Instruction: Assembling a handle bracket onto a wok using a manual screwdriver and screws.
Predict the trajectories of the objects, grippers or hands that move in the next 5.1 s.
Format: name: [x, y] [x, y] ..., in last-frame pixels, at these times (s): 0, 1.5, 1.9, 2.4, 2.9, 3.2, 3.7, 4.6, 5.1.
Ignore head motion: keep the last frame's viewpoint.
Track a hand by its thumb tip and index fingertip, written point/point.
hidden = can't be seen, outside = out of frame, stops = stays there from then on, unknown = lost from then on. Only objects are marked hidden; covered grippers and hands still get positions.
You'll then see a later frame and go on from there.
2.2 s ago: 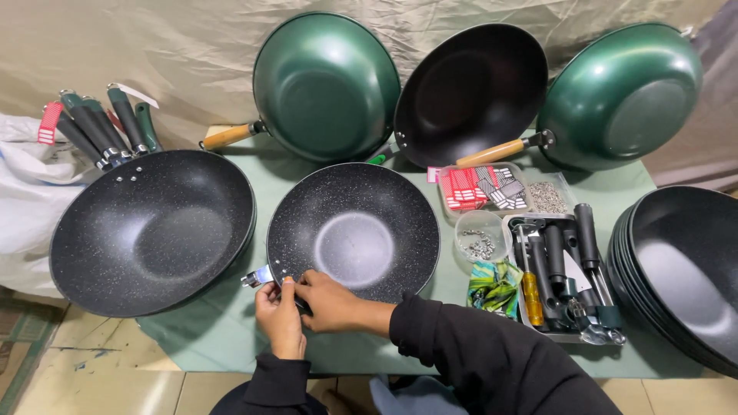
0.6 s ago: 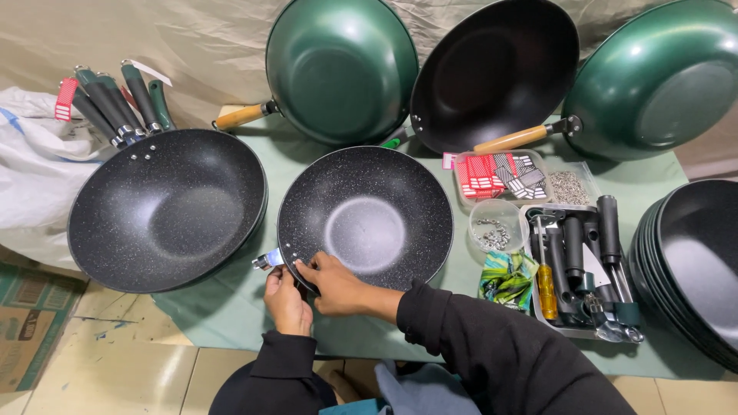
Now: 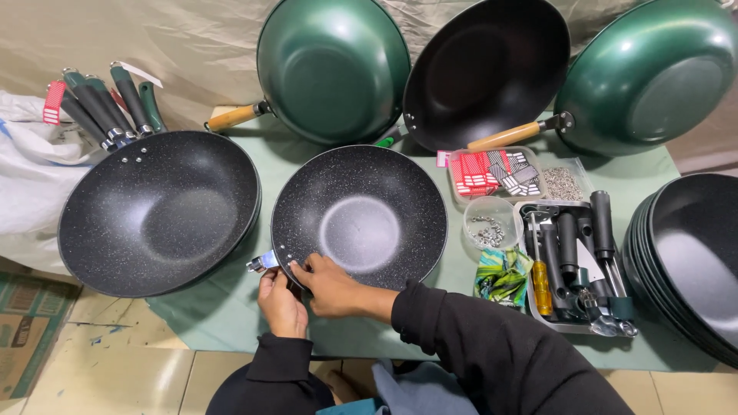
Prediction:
black speckled wok with metal handle bracket: [359, 221] [361, 222] [361, 223] [380, 227] [380, 227] [381, 225] [365, 249] [366, 247] [385, 240]
left hand: [285, 265]/[282, 263] [287, 264]/[283, 265] [285, 258]/[280, 261] [307, 243]/[302, 244] [298, 223]/[294, 198] [283, 192]/[279, 188] [337, 165]/[337, 161] [380, 169]/[376, 152] [450, 204]/[449, 186]
right hand: [315, 302]/[294, 273] [321, 299]/[293, 270] [315, 298]/[285, 275] [329, 192]/[303, 152] [402, 139]/[397, 143] [459, 156]/[460, 150] [455, 248]/[458, 228] [503, 230]/[501, 233] [530, 232]/[534, 223]

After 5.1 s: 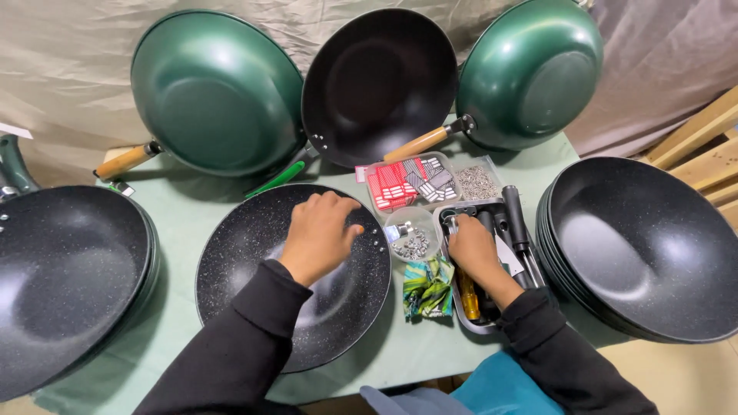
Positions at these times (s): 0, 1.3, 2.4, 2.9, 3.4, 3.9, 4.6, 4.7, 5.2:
yellow-handled screwdriver: [467, 290] [331, 253] [333, 263] [331, 261] stops
left hand: [357, 227]/[355, 207] [329, 265]/[332, 251] [331, 272]/[327, 267] [330, 270]/[327, 263] [329, 270]/[326, 263] stops
right hand: [454, 235]/[457, 225] [381, 226]/[379, 222] [388, 229]/[391, 238] stops

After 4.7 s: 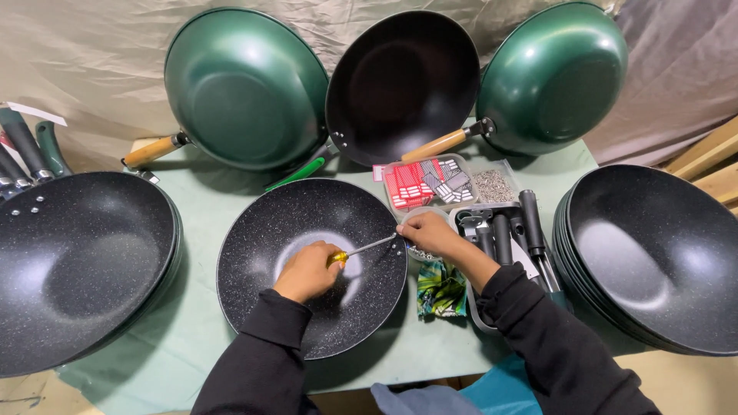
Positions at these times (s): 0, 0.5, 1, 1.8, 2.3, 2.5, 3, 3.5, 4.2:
left hand: [340, 264]/[340, 256] [339, 263]/[339, 253] [336, 261]/[329, 253] [335, 255]/[327, 239] [333, 254]/[323, 248] stops

